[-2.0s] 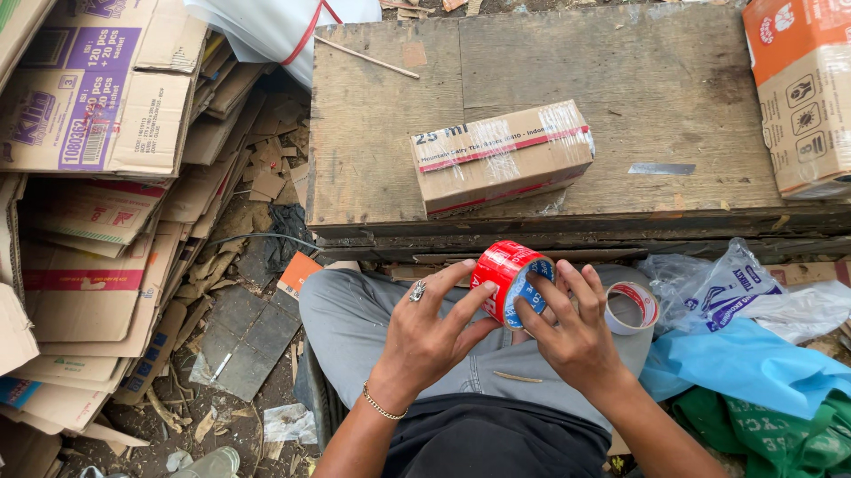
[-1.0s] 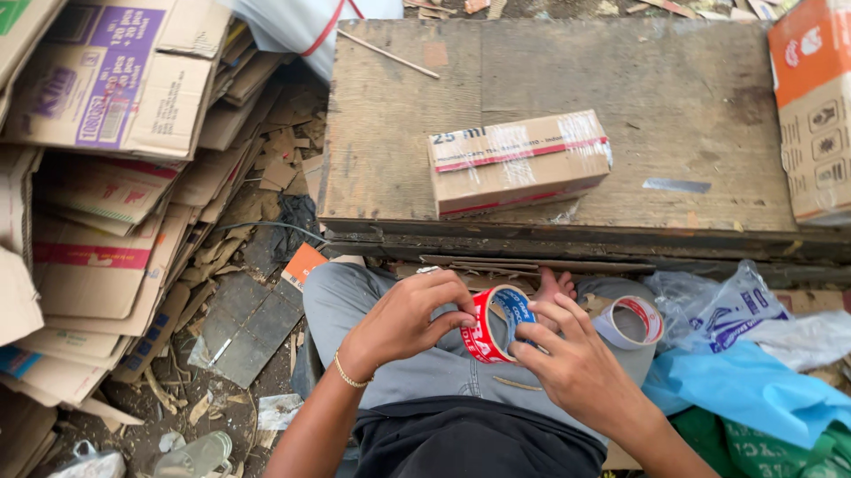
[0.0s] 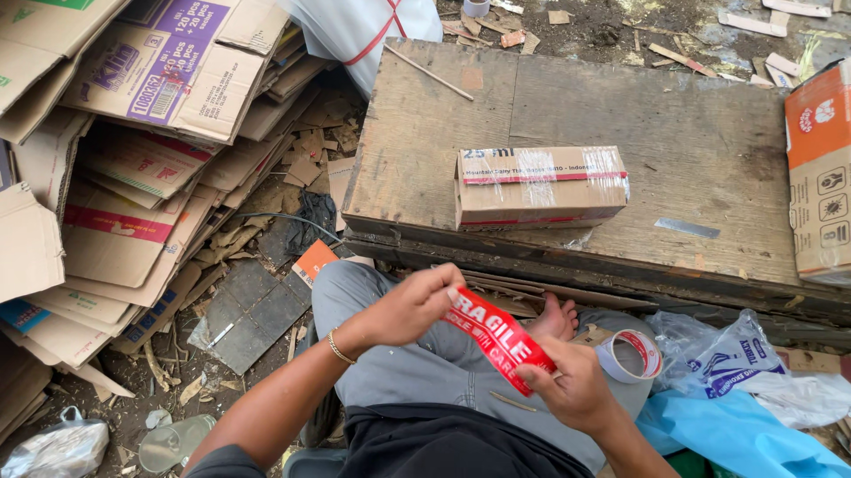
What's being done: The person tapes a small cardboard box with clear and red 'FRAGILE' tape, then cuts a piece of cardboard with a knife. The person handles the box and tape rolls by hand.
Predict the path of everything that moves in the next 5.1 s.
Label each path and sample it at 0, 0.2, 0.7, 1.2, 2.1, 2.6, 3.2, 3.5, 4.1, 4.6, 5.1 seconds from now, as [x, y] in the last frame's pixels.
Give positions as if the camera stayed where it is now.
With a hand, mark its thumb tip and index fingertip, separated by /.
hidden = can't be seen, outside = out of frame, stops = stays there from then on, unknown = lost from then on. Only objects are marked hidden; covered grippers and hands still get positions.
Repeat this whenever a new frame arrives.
red FRAGILE tape roll: [535, 368] [551, 371] [547, 356] [499, 322] [502, 264] [517, 261] [508, 262] [506, 264] stops
left hand: [459, 297]/[454, 301] [461, 288]/[452, 293] [477, 273]/[455, 264] [520, 158]/[460, 185] [530, 106]/[485, 135] [524, 116]/[490, 133] [517, 121]/[483, 138] [517, 123]/[482, 139] [518, 152]/[485, 167] [524, 151]/[498, 152] [496, 159]/[494, 149]
right hand: [518, 368]/[526, 357] [528, 354]/[539, 362] [524, 332]/[543, 346] [490, 349]/[499, 309] [510, 251]/[510, 254] [529, 245]/[530, 247] [518, 249]/[519, 253] [516, 252]/[516, 255] [505, 267]/[511, 266] [502, 275]/[507, 271] [504, 275]/[509, 272]

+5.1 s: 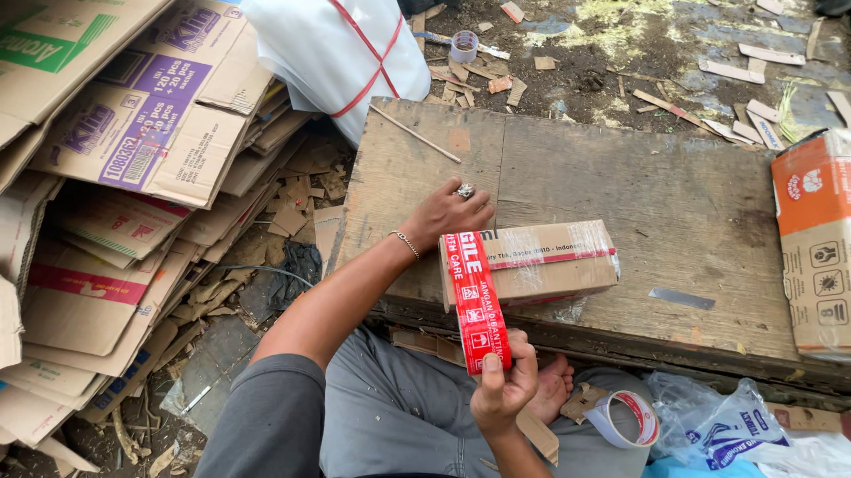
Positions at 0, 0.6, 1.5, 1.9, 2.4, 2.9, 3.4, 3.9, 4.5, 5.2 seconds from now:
small brown cardboard box: [531, 264] [534, 280] [549, 284] [548, 284] [566, 278] [565, 278] [565, 271] [565, 269] stops
red FRAGILE tape roll: [487, 344] [491, 356] [531, 374] [525, 369] [537, 381] [517, 368] [514, 369] [507, 364] [508, 357] [514, 359]
left hand: [481, 218]/[478, 209] [565, 319]/[582, 214] [577, 247]/[572, 217] [542, 235]/[534, 242] [556, 250]/[529, 245] [550, 250]/[527, 240] [544, 246]/[524, 235] [543, 246]/[523, 238] [540, 254]/[520, 247] [547, 309]/[531, 212]
right hand: [490, 357]/[495, 352] [498, 360]/[498, 360] [541, 363]/[551, 390] [534, 361]/[547, 386] [535, 358]/[542, 390] [523, 353]/[532, 381] [520, 355]/[509, 349] [522, 347]/[517, 359] [522, 342]/[519, 358] [543, 342]/[523, 351]

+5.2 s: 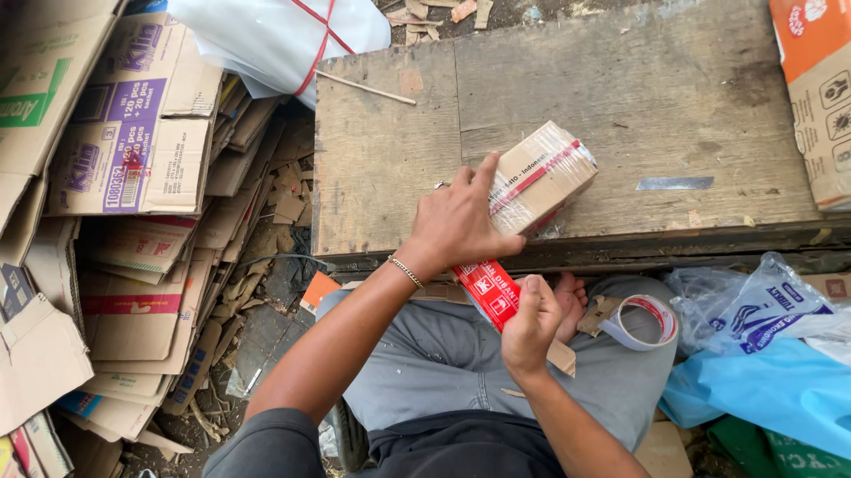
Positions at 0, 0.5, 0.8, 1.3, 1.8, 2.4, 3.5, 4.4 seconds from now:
small brown cardboard box: [516, 197] [503, 179] [495, 184] [495, 186] [493, 189] [490, 193] [490, 190] [475, 193]
red FRAGILE tape roll: [504, 304] [482, 243] [471, 240] [454, 239] [514, 249] [552, 268] [471, 244] [525, 245]
left hand: [519, 246]/[485, 148] [478, 182]/[476, 167] [446, 144]/[440, 135] [543, 185]/[521, 99] [532, 178]/[520, 102] [532, 180]/[517, 107] [480, 154]/[455, 76] [515, 199]/[516, 116]
right hand: [530, 281]/[512, 294] [485, 219]/[487, 220] [467, 213]/[468, 213] [442, 213]/[455, 221] [491, 222]/[515, 234] [533, 238]/[547, 249] [472, 229]/[469, 223] [504, 222]/[521, 228]

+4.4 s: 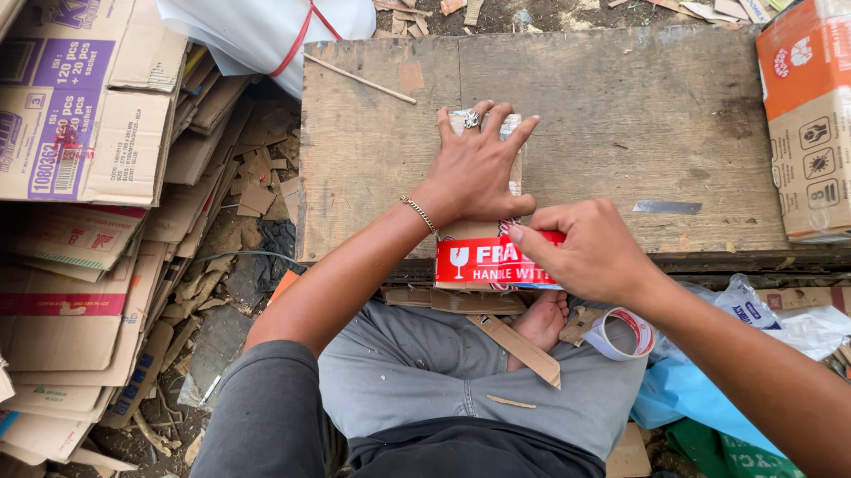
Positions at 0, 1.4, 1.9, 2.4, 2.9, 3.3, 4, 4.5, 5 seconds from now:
red FRAGILE tape roll: [539, 259] [467, 245] [472, 248] [520, 250] [545, 255] [539, 259] [533, 251] [469, 257] [470, 257]
left hand: [521, 206]/[528, 119] [463, 174]/[493, 81] [516, 194]/[502, 191] [510, 207]/[497, 199] [513, 202]/[502, 199] [510, 193]/[499, 193] [508, 193]/[445, 110] [469, 170]/[458, 110] [518, 206]/[468, 89]
right hand: [520, 234]/[533, 241] [453, 228]/[461, 224] [454, 231]/[468, 232] [500, 226]/[519, 238] [528, 239]/[539, 241] [522, 241]/[534, 245] [512, 234]/[522, 231] [464, 242]/[472, 233] [465, 252]/[494, 247]

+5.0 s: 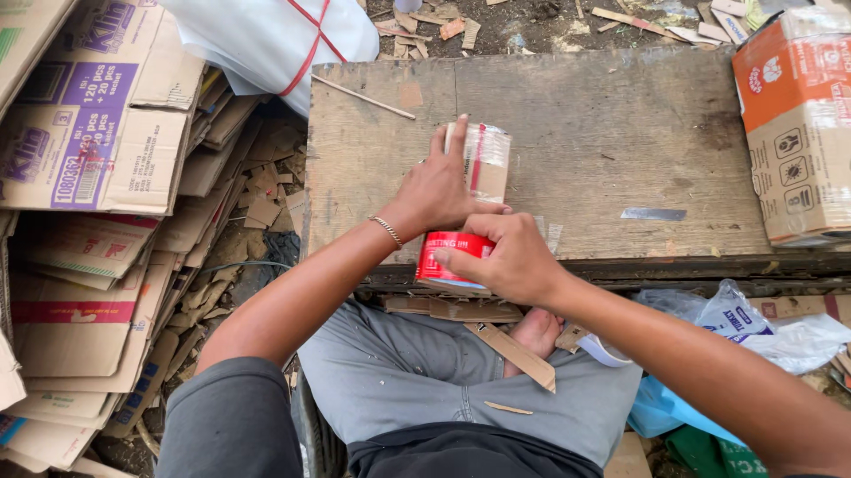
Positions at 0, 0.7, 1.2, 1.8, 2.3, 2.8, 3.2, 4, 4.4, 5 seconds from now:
red FRAGILE tape roll: [456, 260] [525, 272] [525, 276] [526, 275] [523, 276] [520, 278] [480, 246] [447, 245] [506, 258] [497, 293]
left hand: [503, 214]/[455, 109] [504, 211]/[451, 111] [514, 208]/[449, 131] [500, 211]/[452, 122] [504, 200]/[452, 123] [512, 229]/[442, 145] [459, 194]/[436, 145] [502, 197]/[479, 104] [497, 194]/[478, 105] [497, 213]/[510, 121]
right hand: [450, 254]/[479, 252] [508, 261]/[527, 266] [512, 254]/[523, 263] [514, 255]/[518, 264] [514, 257]/[518, 275] [507, 257]/[510, 273] [472, 237]/[468, 224] [432, 231]/[455, 230] [491, 246]/[514, 250] [484, 274]/[490, 285]

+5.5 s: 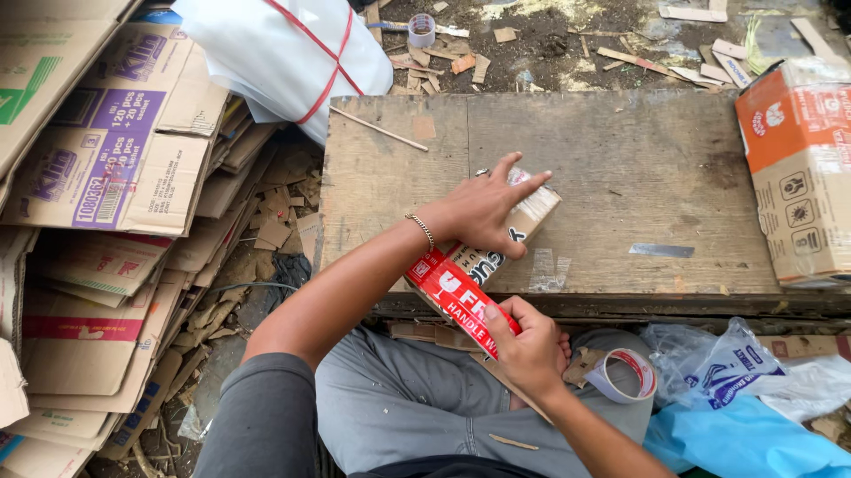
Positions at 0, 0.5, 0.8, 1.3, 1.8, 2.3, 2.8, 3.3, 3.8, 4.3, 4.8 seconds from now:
small brown cardboard box: [484, 240] [514, 251] [510, 248] [503, 244] [492, 250] stops
red FRAGILE tape roll: [499, 332] [488, 340] [479, 333] [465, 339] [464, 341] [495, 354] [498, 360] [501, 355] [499, 357] [498, 360] [497, 352]
flat metal knife blade: [661, 250] [661, 250] [661, 250] [661, 250] [661, 250] [661, 250] [670, 245] [492, 304] [565, 284] [619, 269] [623, 283]
left hand: [515, 255]/[550, 169] [547, 248]/[530, 155] [517, 269]/[453, 204] [503, 267]/[453, 194] [462, 291]/[399, 250] [489, 343]/[458, 321] [498, 362]/[480, 317] [503, 357]/[486, 318] [496, 351]/[486, 318] [502, 361]/[488, 319] [503, 359]/[486, 313]
right hand: [489, 307]/[489, 322] [488, 310]/[485, 332] [488, 302]/[481, 320] [477, 338]/[472, 339] [476, 331]/[474, 328] [649, 255]/[644, 235] [670, 249]/[685, 247] [527, 305]/[504, 301] [505, 315]/[486, 304] [624, 262]/[620, 240] [454, 318]/[425, 219]

